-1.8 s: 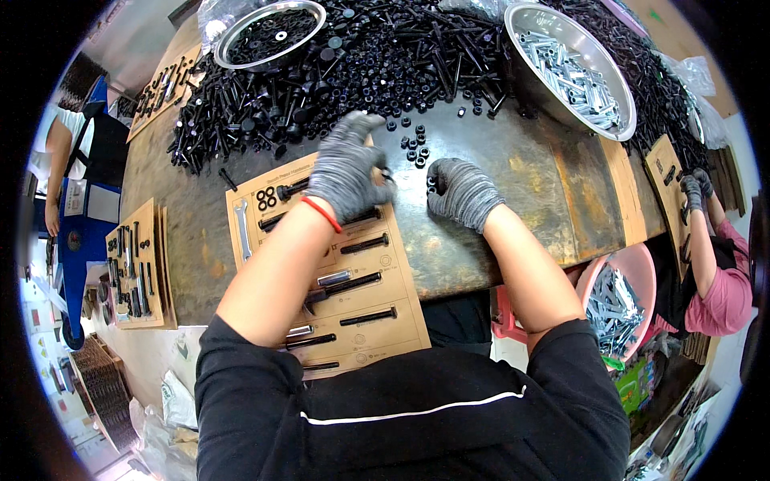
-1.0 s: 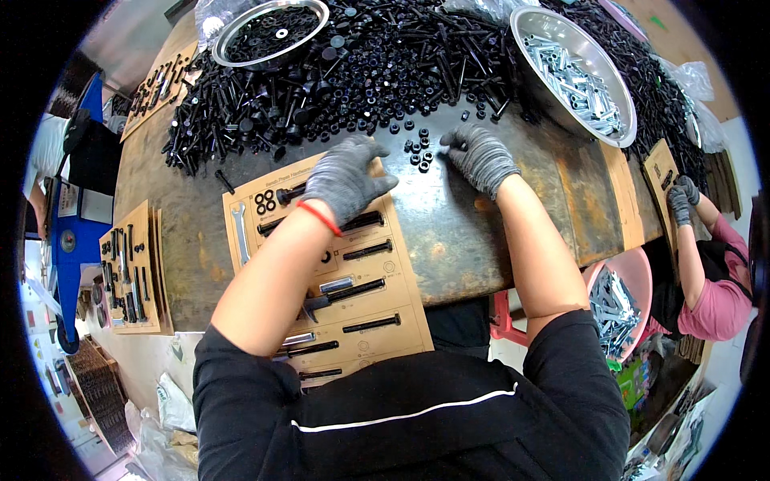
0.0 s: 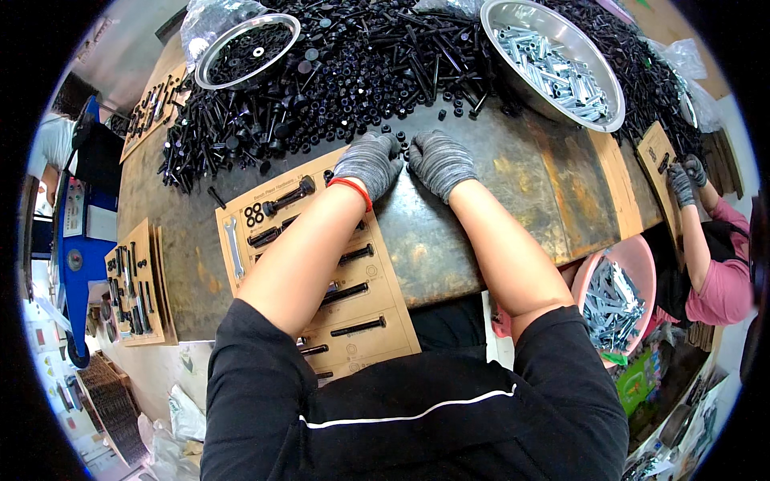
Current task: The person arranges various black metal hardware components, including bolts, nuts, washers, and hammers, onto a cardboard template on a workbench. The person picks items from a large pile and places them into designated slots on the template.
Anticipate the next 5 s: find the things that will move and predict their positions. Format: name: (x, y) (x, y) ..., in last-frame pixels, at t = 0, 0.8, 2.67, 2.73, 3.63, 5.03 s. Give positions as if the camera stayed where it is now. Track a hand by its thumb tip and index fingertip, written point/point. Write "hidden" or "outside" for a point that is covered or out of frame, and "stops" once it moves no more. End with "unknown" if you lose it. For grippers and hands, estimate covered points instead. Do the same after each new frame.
handful of black nuts: (395, 154) (246, 283) (255, 285) stops
handful of black nuts: (410, 154) (332, 179) stops
pair of black nuts: hidden hidden (393, 146) (379, 160) (337, 207) (337, 207)
few black lock nuts: hidden hidden hidden hidden (452, 104) (457, 122)
left hand: (400, 164)/(392, 146) (256, 281)/(253, 269) (231, 286)/(226, 283) stops
right hand: (412, 151)/(416, 145) (298, 259)/(299, 246) (397, 152)/(402, 141) (386, 165)/(390, 154) (458, 115)/(462, 106) (465, 126)/(465, 115)

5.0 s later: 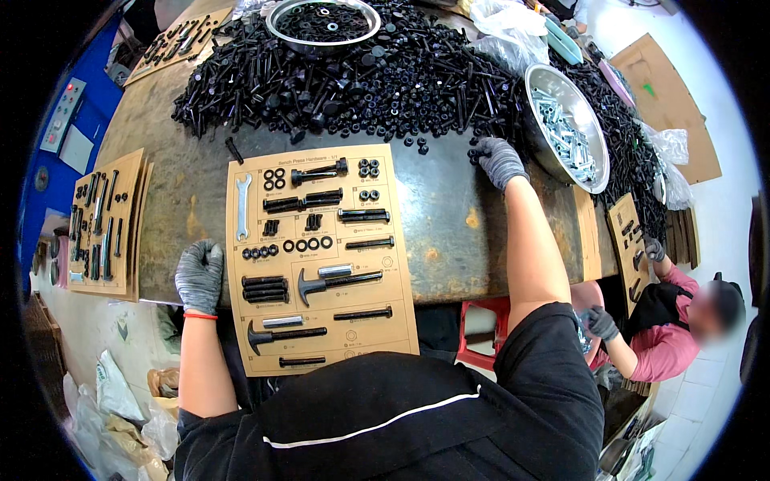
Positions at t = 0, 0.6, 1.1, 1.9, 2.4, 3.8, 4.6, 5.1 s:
cardboard hardware template: (319, 256) (319, 256) (319, 256) (319, 256) (319, 256) (269, 272) (249, 260) (175, 244)
few black lock nuts: (475, 154) (468, 164) (397, 249) (370, 318) (361, 339) (209, 321) stops
left hand: (216, 250)/(211, 246) (227, 245)/(222, 243) (220, 244)/(214, 241) (208, 264)/(210, 259) (285, 393)/(288, 393) (230, 378)/(241, 371) (231, 342)/(232, 311) (148, 326)/(156, 295)
right hand: (478, 159)/(480, 150) (468, 165)/(469, 157) (399, 255)/(400, 245) (368, 328)/(367, 314) (360, 353)/(358, 341) (399, 275)/(411, 270) (318, 159)/(325, 153) (256, 114)/(260, 115)

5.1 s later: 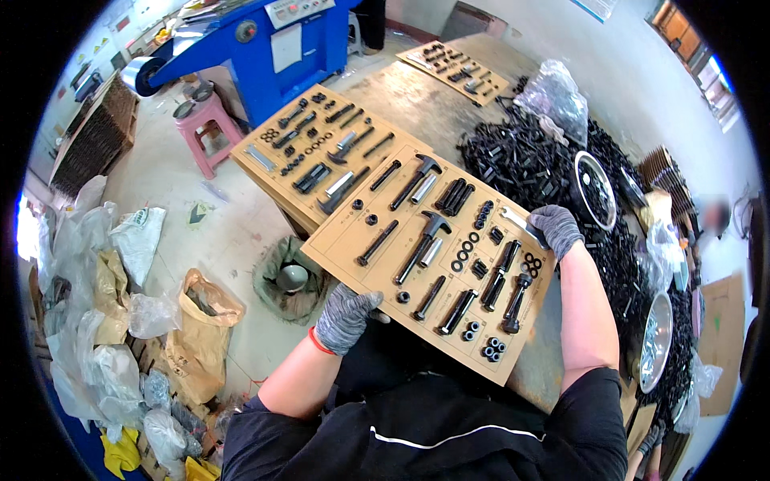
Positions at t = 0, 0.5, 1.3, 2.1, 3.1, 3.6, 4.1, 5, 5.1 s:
cardboard hardware template: (439, 255) (345, 169) (336, 150) stops
cardboard hardware template: (637, 431) (637, 431) (637, 431) (592, 427) (550, 414) (500, 352) (482, 332) stops
left hand: (377, 294)/(381, 270) (273, 181)/(277, 171) (249, 189)/(246, 183) (543, 383)/(551, 370) (505, 403)/(505, 400) (454, 398)/(449, 400) (413, 327)/(401, 330) (509, 280)/(518, 266) (507, 278)/(515, 264)
right hand: (530, 218)/(528, 219) (437, 148)/(439, 151) (488, 199)/(493, 189) (550, 472)/(551, 466) outside/(516, 464) (464, 443)/(456, 433) (548, 359)/(552, 349) (548, 298)/(551, 290) (544, 295)/(547, 287)

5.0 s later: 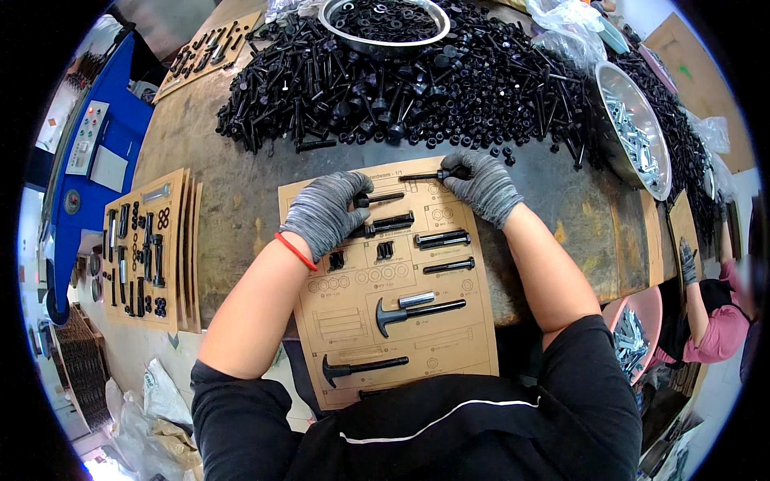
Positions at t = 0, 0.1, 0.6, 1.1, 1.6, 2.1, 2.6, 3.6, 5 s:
black round-head bolt: (426, 176) (417, 182) (396, 183) stops
handful of black washers: hidden hidden hidden hidden hidden (409, 22) (382, 57) (377, 278) (378, 274)
left hand: (363, 211)/(362, 186) (360, 211)/(358, 186) (358, 206)/(350, 190) (360, 210)/(353, 185) (334, 218)/(316, 174) (284, 205)/(259, 184) (282, 211)/(264, 189) (361, 309)/(362, 281) (341, 292)/(338, 260)
right hand: (443, 181)/(443, 168) (435, 183)/(433, 169) (412, 188)/(411, 166) (411, 191)/(412, 171) (418, 189)/(419, 167) (414, 29)/(411, 23) (384, 66)/(384, 61) (400, 303)/(401, 271) (426, 282)/(427, 250)

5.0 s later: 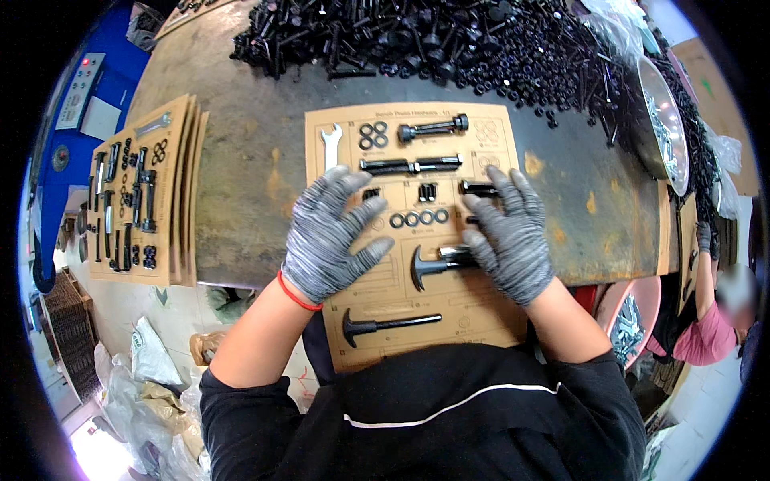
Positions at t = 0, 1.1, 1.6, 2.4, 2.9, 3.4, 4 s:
pair of black bolts: hidden (302, 49) (240, 86) (351, 258) (366, 271) (368, 281) (368, 281)
pair of black bolts: hidden (362, 43) (558, 177) (481, 240) (374, 266) (365, 265) (365, 265)
left hand: (373, 236)/(374, 198) (319, 51)/(307, 45) (247, 84)/(240, 89) (333, 278)/(326, 267) (353, 285)/(344, 251) (350, 302)/(342, 258) (378, 356)/(371, 343)
right hand: (467, 233)/(470, 198) (363, 67)/(360, 58) (555, 198)/(562, 190) (500, 250)/(505, 243) (399, 280)/(400, 249) (420, 303)/(427, 290) (434, 348)/(436, 335)

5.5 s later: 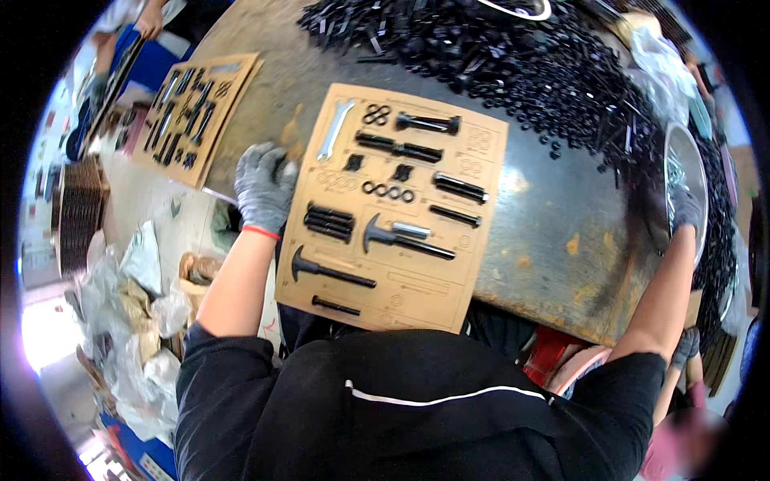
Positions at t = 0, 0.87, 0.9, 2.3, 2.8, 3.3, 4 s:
silver metal sleeve: (676, 192) (334, 263) (334, 263) (334, 263) hidden hidden hidden
handful of black nuts: hidden hidden hidden hidden (542, 165) (544, 166) (534, 181)
handful of black nuts: hidden hidden hidden (538, 144) (553, 177) (558, 180) (554, 201)
left hand: (288, 167)/(280, 153) (294, 170)/(285, 157) (294, 170)/(284, 157) (277, 153)/(272, 141) (542, 182)/(537, 161) (539, 173)/(532, 162) (531, 195)/(528, 172)
right hand: (676, 185)/(682, 189) (377, 272)/(385, 259) (385, 276)/(394, 263) (531, 159)/(543, 138) (548, 187)/(557, 172) (554, 187)/(560, 173) (554, 209)/(552, 193)

